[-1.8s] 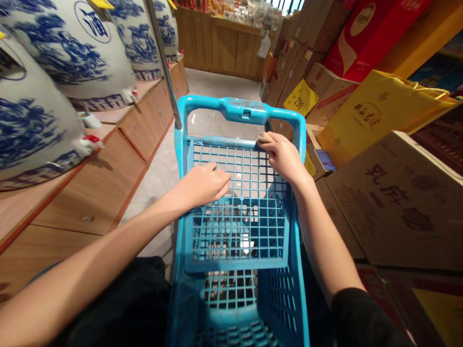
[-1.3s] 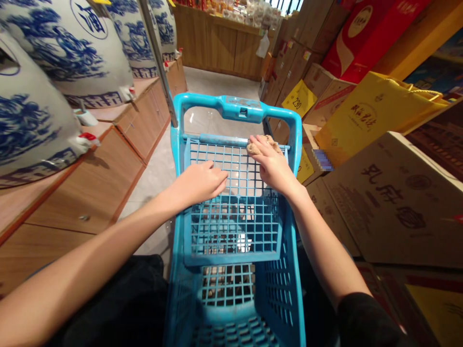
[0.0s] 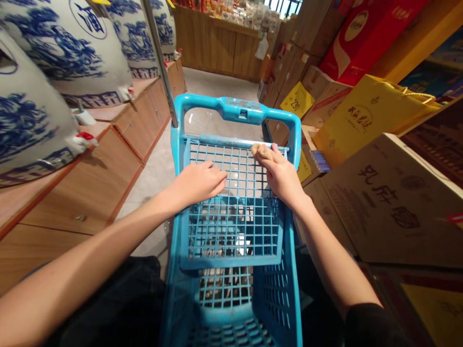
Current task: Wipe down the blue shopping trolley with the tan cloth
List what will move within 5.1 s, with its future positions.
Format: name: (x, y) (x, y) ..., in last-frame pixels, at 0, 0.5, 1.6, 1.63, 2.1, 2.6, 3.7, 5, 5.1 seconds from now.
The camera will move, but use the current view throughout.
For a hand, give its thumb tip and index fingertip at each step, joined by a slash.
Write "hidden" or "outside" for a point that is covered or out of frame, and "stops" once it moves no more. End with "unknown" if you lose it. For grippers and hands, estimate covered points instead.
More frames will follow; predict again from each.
tan cloth: (261, 151) (254, 157) (260, 142) (251, 144) (268, 140) (250, 143) (217, 130) (230, 136) (227, 134)
blue shopping trolley: (232, 216) (232, 216) (233, 216) (233, 216) (234, 216) (237, 217) (242, 220) stops
right hand: (266, 169)/(246, 156) (264, 172)/(243, 156) (264, 161)/(244, 145) (259, 164)/(237, 151) (270, 160)/(252, 142) (257, 163)/(233, 144) (224, 143)/(212, 140) (232, 142)/(224, 147) (226, 141)/(218, 145)

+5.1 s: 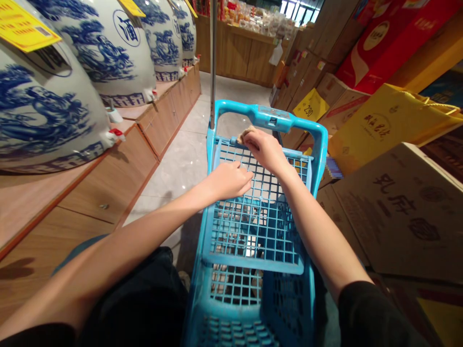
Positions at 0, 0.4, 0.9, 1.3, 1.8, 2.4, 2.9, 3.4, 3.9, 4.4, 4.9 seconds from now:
tan cloth: (246, 136) (238, 142) (236, 139) (219, 139) (222, 136) (228, 131) (251, 133) (263, 161) (239, 138) (252, 148) (270, 151)
right hand: (245, 143)/(236, 145) (243, 150)/(229, 149) (247, 148)/(229, 145) (226, 146)/(215, 148) (228, 145)/(217, 145) (231, 139)/(217, 136) (248, 135)/(240, 139) (256, 140)/(250, 143) (245, 150)/(228, 149) (260, 167)/(238, 165) (274, 173)/(251, 166)

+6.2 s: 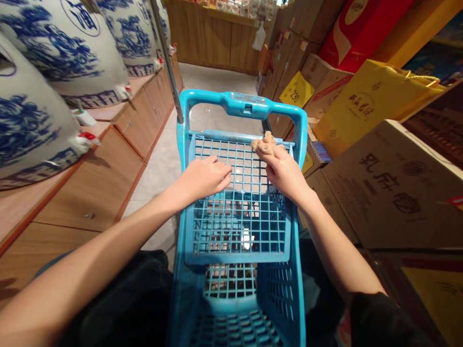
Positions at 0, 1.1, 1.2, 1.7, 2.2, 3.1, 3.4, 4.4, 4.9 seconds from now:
tan cloth: (264, 145) (244, 153) (245, 156) (244, 165) (243, 163) (224, 144) (219, 142) (215, 136) (218, 136)
blue shopping trolley: (239, 211) (237, 210) (237, 210) (238, 211) (237, 210) (240, 211) (240, 211) (244, 209) (246, 200)
left hand: (226, 174)/(223, 176) (226, 174)/(223, 172) (227, 174)/(227, 161) (235, 180)/(234, 159) (229, 171)/(224, 162) (221, 171)/(228, 158) (205, 165)/(222, 155) (204, 160)/(218, 152) (207, 155)/(218, 153)
right hand: (267, 168)/(246, 154) (246, 183)/(224, 161) (245, 181)/(226, 150) (269, 167)/(258, 152) (263, 194)/(262, 186) (262, 193)/(262, 186) (262, 193)/(262, 187) (265, 191)/(264, 184) (264, 178)/(262, 172)

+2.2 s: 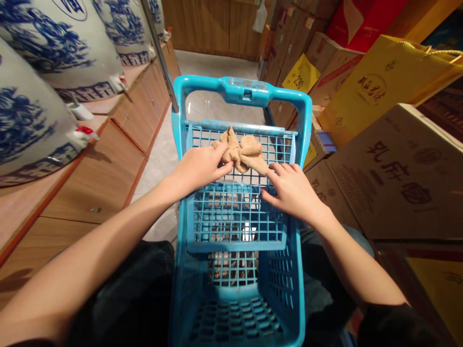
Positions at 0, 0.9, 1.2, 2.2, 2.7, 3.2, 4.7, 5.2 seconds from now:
tan cloth: (243, 153) (222, 134) (217, 132) (213, 125) (215, 125) (217, 138) (235, 124) (245, 131)
blue shopping trolley: (238, 202) (240, 203) (241, 203) (244, 201) (247, 192) (241, 178) (232, 177) (223, 187)
left hand: (229, 162)/(223, 153) (220, 162)/(227, 149) (203, 156)/(221, 146) (202, 151)/(217, 143) (205, 146)/(217, 144) (207, 156)/(220, 151) (216, 144)/(234, 139) (233, 154)/(247, 149)
right hand: (264, 186)/(263, 177) (263, 185)/(263, 178) (263, 184)/(263, 178) (266, 182)/(265, 175) (265, 169)/(263, 163) (260, 159)/(257, 154) (254, 156)/(251, 156) (252, 163)/(246, 164)

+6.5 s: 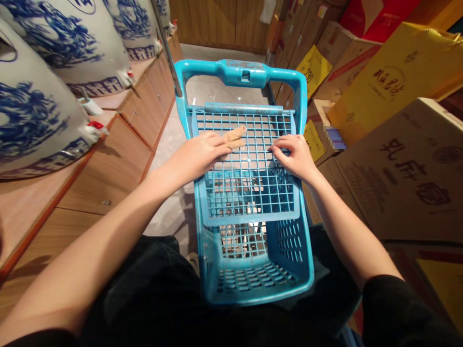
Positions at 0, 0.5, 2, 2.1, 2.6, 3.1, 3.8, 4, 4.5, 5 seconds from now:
tan cloth: (234, 139) (229, 136) (250, 146) (231, 124) (246, 134) (257, 151) (223, 117) (224, 116) (235, 125) (249, 140)
left hand: (223, 154)/(230, 155) (217, 151)/(223, 154) (235, 159)/(250, 158) (222, 143)/(237, 140) (229, 152)/(251, 142) (241, 166)/(260, 160) (218, 138)/(233, 130) (219, 140)/(233, 130) (223, 138)/(225, 117) (237, 156)/(252, 154)

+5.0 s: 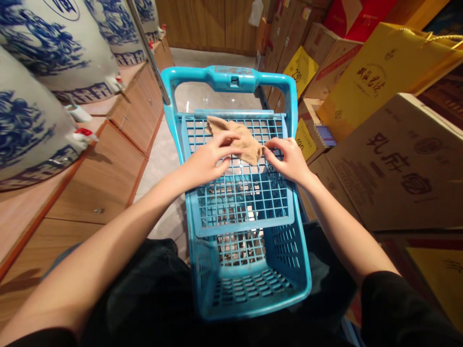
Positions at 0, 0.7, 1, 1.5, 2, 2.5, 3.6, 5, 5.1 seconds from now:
tan cloth: (239, 140) (256, 139) (261, 151) (269, 138) (263, 133) (262, 128) (249, 144) (242, 154) (239, 155)
left hand: (228, 156)/(243, 154) (219, 152)/(219, 145) (230, 160)/(224, 140) stops
right hand: (263, 151)/(260, 152) (264, 154)/(261, 151) (269, 151)/(258, 145) (268, 141)/(262, 121) (263, 144)/(256, 142) (261, 142)/(252, 138) (253, 153)/(238, 146) (245, 167)/(228, 159) (242, 167)/(228, 164)

